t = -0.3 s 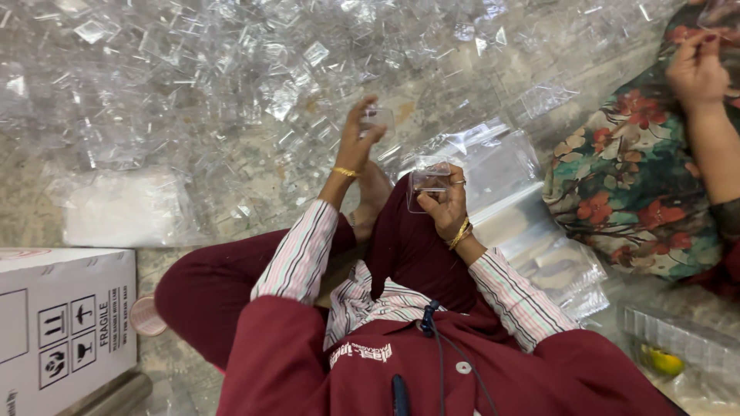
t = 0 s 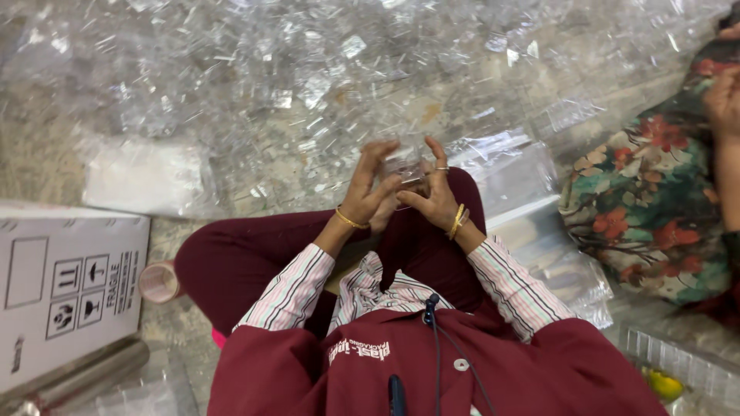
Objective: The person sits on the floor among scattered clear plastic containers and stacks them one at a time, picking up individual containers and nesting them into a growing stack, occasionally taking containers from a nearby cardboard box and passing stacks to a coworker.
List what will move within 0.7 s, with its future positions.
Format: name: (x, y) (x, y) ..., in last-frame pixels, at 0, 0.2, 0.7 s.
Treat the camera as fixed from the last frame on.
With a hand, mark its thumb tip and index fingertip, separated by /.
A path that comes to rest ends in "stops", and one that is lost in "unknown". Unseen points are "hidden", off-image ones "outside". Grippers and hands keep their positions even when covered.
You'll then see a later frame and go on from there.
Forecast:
clear plastic container: (412, 177) (380, 171) (347, 101)
small clear plastic container piece: (399, 162) (375, 168) (346, 97)
left hand: (396, 180)/(389, 144) (376, 189)/(372, 156) (295, 128)/(290, 114)
right hand: (402, 195)/(430, 140) (378, 185)/(387, 137) (343, 117)/(353, 85)

